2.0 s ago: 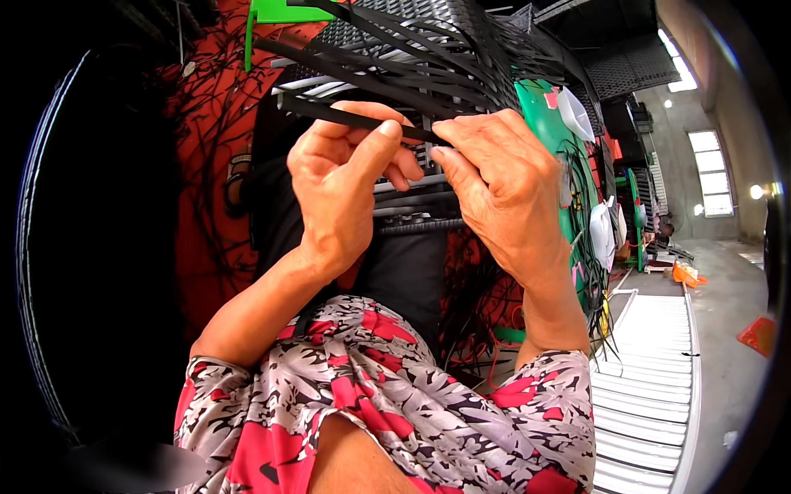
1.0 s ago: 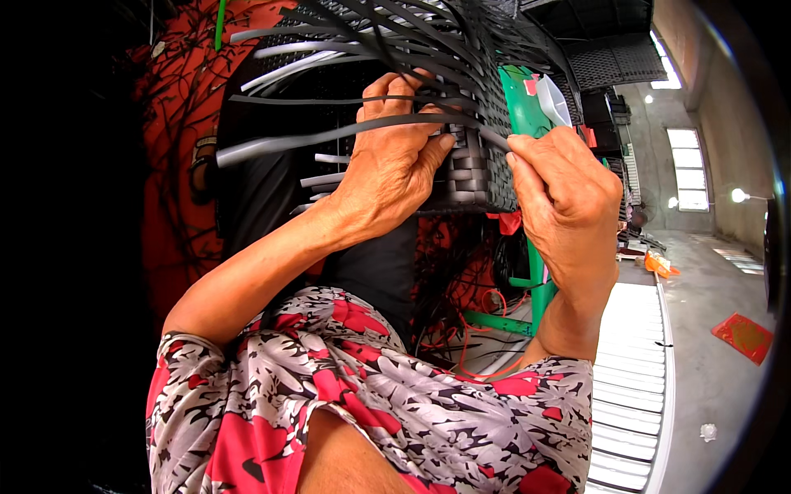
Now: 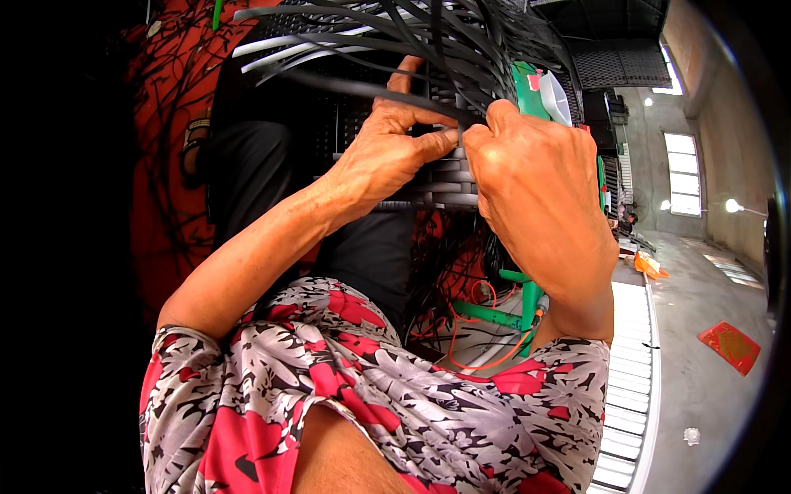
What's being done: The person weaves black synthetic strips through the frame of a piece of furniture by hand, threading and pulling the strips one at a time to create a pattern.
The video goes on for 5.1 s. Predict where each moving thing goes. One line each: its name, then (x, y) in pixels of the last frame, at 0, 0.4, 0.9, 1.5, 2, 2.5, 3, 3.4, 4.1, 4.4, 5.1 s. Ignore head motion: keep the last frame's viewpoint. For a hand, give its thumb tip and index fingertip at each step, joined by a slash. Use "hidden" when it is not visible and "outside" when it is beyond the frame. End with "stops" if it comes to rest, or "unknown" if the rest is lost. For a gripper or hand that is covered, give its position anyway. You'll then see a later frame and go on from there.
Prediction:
black synthetic strip: (460, 133) (366, 150) hidden hidden hidden hidden hidden hidden hidden hidden hidden
black synthetic strip: hidden hidden (391, 98) (576, 130) (527, 128) (526, 141) (521, 142) (523, 144) (535, 136) (522, 128) (522, 124)
left hand: (452, 139)/(458, 131) (315, 154)/(314, 156) (348, 144)/(352, 134) (447, 101)/(447, 98) (456, 73)/(447, 82) (462, 81)/(453, 82) (457, 73)/(456, 84) (482, 121)/(470, 113) (505, 103)/(470, 116) (502, 103)/(474, 115) (466, 106)/(469, 107)
right hand: (491, 157)/(499, 158) (660, 196)/(663, 183) (505, 125)/(514, 110) (638, 112)/(620, 77) (555, 163)/(556, 140) (555, 171)/(561, 159) (547, 157)/(552, 150) (549, 163)/(548, 150) (571, 162)/(565, 153) (547, 133)/(540, 127) (545, 121)/(554, 113)

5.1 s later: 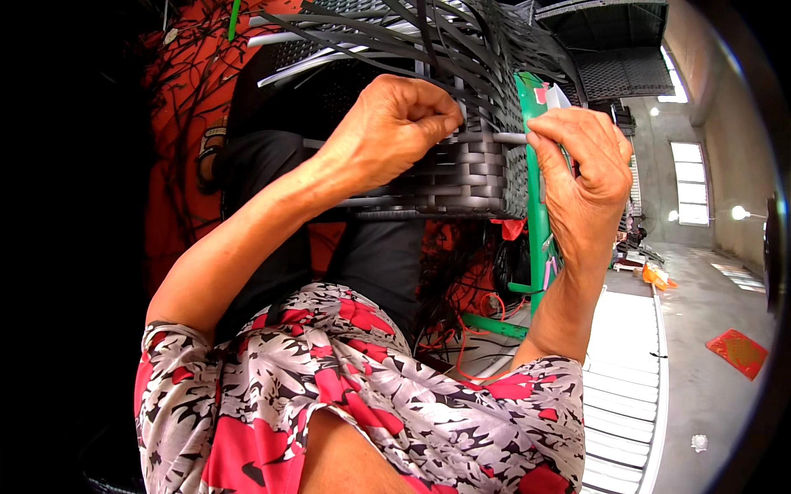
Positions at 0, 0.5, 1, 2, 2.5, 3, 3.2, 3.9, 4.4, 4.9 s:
black synthetic strip: (512, 138) (502, 139) (381, 130) hidden hidden hidden hidden hidden hidden hidden
black synthetic strip: hidden hidden hidden (468, 139) (460, 144) (443, 146) (418, 147) hidden hidden hidden
black synthetic strip: hidden hidden hidden hidden hidden hidden hidden (433, 61) (624, 93) (516, 138)
left hand: (459, 125)/(463, 125) (444, 131)/(441, 129) (305, 142)/(304, 141) (448, 130)/(420, 138) (439, 129)/(420, 130) (435, 148)/(423, 149) (375, 154)/(367, 161) (393, 133)/(396, 125) (450, 117)/(463, 102) (450, 102)/(457, 108)
right hand: (533, 134)/(540, 127) (526, 138)/(537, 115) (499, 165)/(503, 144) (497, 178)/(486, 154) (492, 145)/(480, 137) (469, 166)/(455, 148) (523, 158)/(533, 133) (509, 108)/(510, 86) (701, 118)/(659, 46) (552, 165)/(551, 136)

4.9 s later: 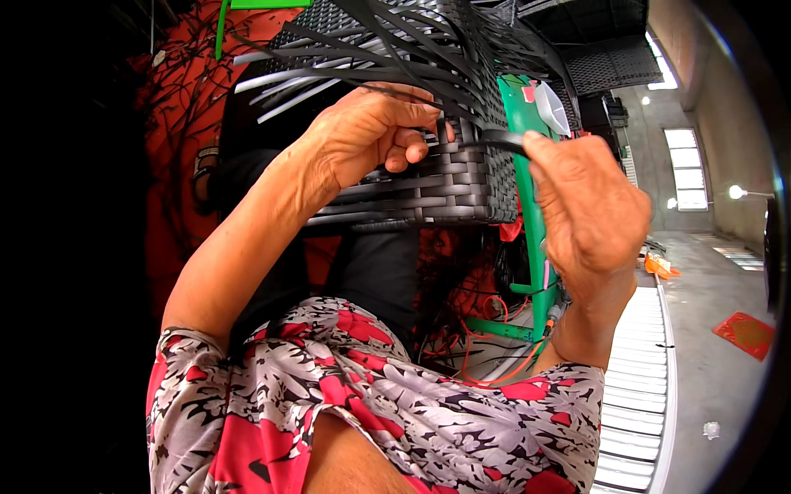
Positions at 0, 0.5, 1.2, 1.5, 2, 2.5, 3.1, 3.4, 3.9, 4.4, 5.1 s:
black synthetic strip: (504, 141) (493, 140) (363, 134) (345, 150) hidden hidden hidden hidden hidden hidden hidden
black synthetic strip: hidden hidden hidden hidden hidden (438, 108) (418, 90) (428, 112) (394, 124) hidden hidden
black synthetic strip: hidden hidden hidden hidden hidden hidden hidden hidden hidden (449, 53) (467, 105)
left hand: (435, 109)/(442, 114) (448, 128)/(441, 116) (308, 134)/(304, 121) (252, 150)/(253, 146) (415, 140)/(429, 135) (418, 124)/(426, 120) (412, 101)/(413, 97) (408, 101)/(412, 115) (350, 134)/(342, 145) (460, 69)/(469, 45) (437, 103)/(432, 92)
right hand: (541, 167)/(538, 138) (505, 179)/(488, 158) (558, 167)/(556, 146) (526, 156)/(527, 143) (475, 140)/(479, 116) (464, 125)/(472, 97) (439, 112)/(445, 92) (451, 117)/(456, 99) (452, 114)/(451, 95) (460, 70)/(434, 22) (505, 127)/(501, 102)

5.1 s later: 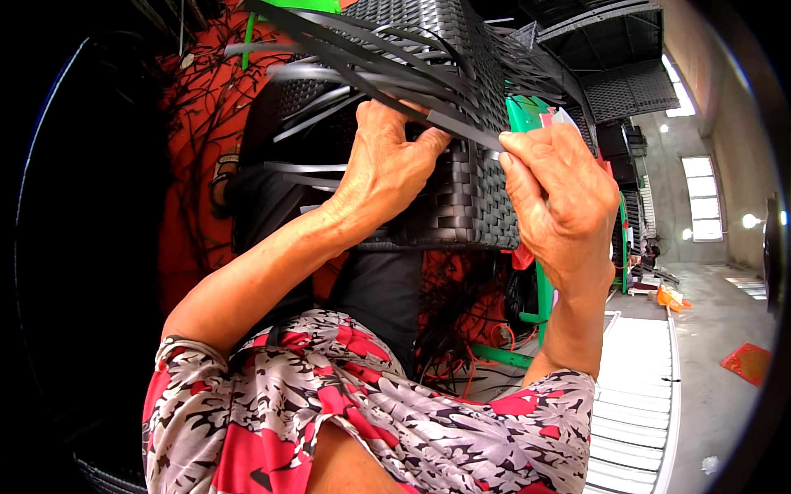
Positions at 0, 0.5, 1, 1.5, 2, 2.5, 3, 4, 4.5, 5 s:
black synthetic strip: (476, 135) (489, 153) (500, 158) (484, 148) (445, 131) (431, 128) (423, 138) (376, 163) hidden hidden
black synthetic strip: hidden hidden hidden hidden hidden hidden hidden hidden (547, 76) (507, 73)
left hand: (450, 131)/(446, 119) (446, 146)/(454, 136) (461, 137)/(458, 124) (452, 143)/(456, 125) (405, 129)/(405, 132) (425, 125)/(411, 136) (434, 140)/(421, 143) (267, 191)/(274, 190) (368, 156)/(371, 154) (438, 137)/(445, 113)
right hand: (513, 157)/(508, 132) (522, 180)/(523, 154) (534, 190)/(535, 165) (509, 167)/(508, 149) (503, 159)/(503, 136) (475, 153)/(475, 136) (467, 159)/(459, 150) (527, 138)/(526, 125) (515, 86)/(512, 68) (530, 100)/(530, 67)

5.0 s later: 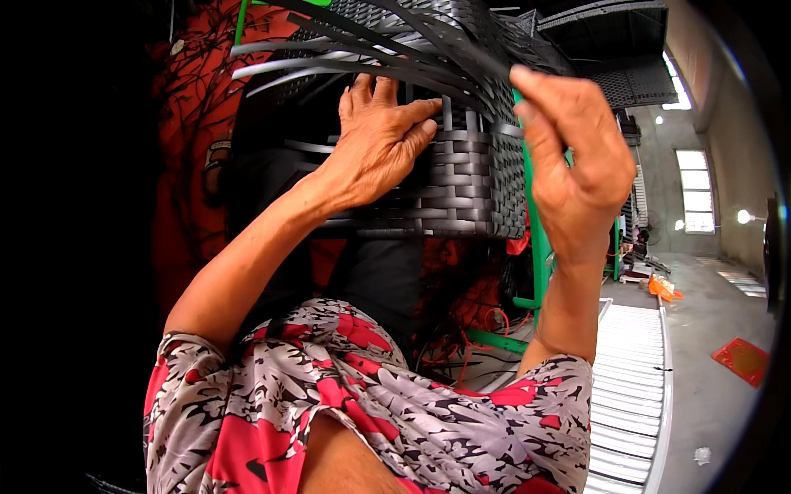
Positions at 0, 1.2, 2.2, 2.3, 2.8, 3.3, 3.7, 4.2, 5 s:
black synthetic strip: (504, 72) (369, 153) hidden hidden hidden hidden hidden hidden hidden
black synthetic strip: hidden (373, 105) (497, 131) (498, 133) (481, 123) (482, 110) (370, 128) hidden hidden
black synthetic strip: hidden hidden hidden hidden hidden hidden hidden (439, 84) (426, 114)
left hand: (431, 131)/(437, 106) (270, 150)/(274, 151) (451, 100)/(442, 108) (457, 96)/(438, 104) (458, 97)/(445, 102) (395, 96)/(394, 95) (272, 134)/(273, 135) (352, 116)/(359, 118) (408, 111)/(403, 107)
right hand: (526, 98)/(527, 66) (478, 129)/(482, 116) (531, 154)/(529, 134) (533, 153)/(531, 135) (517, 149)/(512, 132) (533, 132)/(540, 108) (487, 139)/(478, 116) (453, 101)/(449, 80) (482, 145)/(463, 124)

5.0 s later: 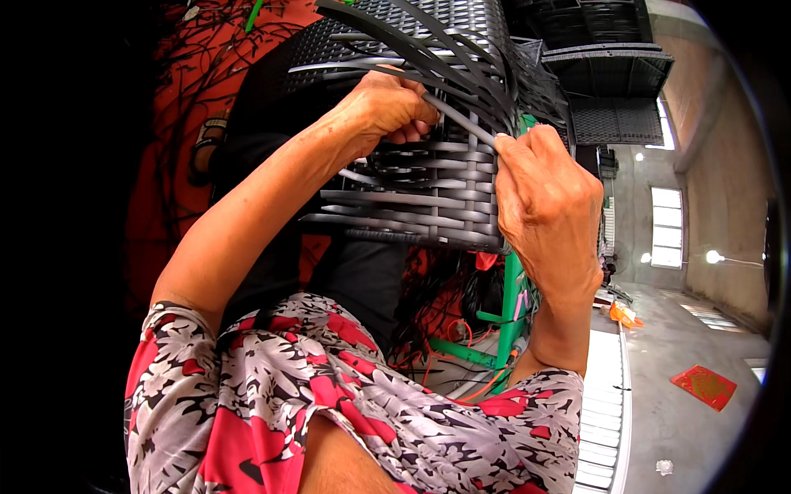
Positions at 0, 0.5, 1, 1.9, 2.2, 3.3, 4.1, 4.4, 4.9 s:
black synthetic strip: (470, 125) (465, 122) (463, 138) (395, 141) hidden hidden hidden hidden hidden
black synthetic strip: hidden hidden hidden hidden (429, 104) (484, 72) (502, 92) (586, 127) (513, 139)
left hand: (436, 117)/(429, 112) (436, 124)/(430, 123) (448, 120)/(432, 122) (245, 134)/(242, 137) (324, 130)/(323, 132) (498, 81)/(490, 81) (514, 103)/(512, 96) (439, 124)/(448, 122) (460, 126)/(467, 125)
right hand: (514, 165)/(505, 143) (521, 158)/(500, 127) (506, 168)/(499, 154) (529, 150)/(534, 137) (489, 126)/(493, 111) (504, 113)/(496, 98) (520, 121)/(518, 106) (603, 113)/(599, 89) (544, 163)/(545, 152)

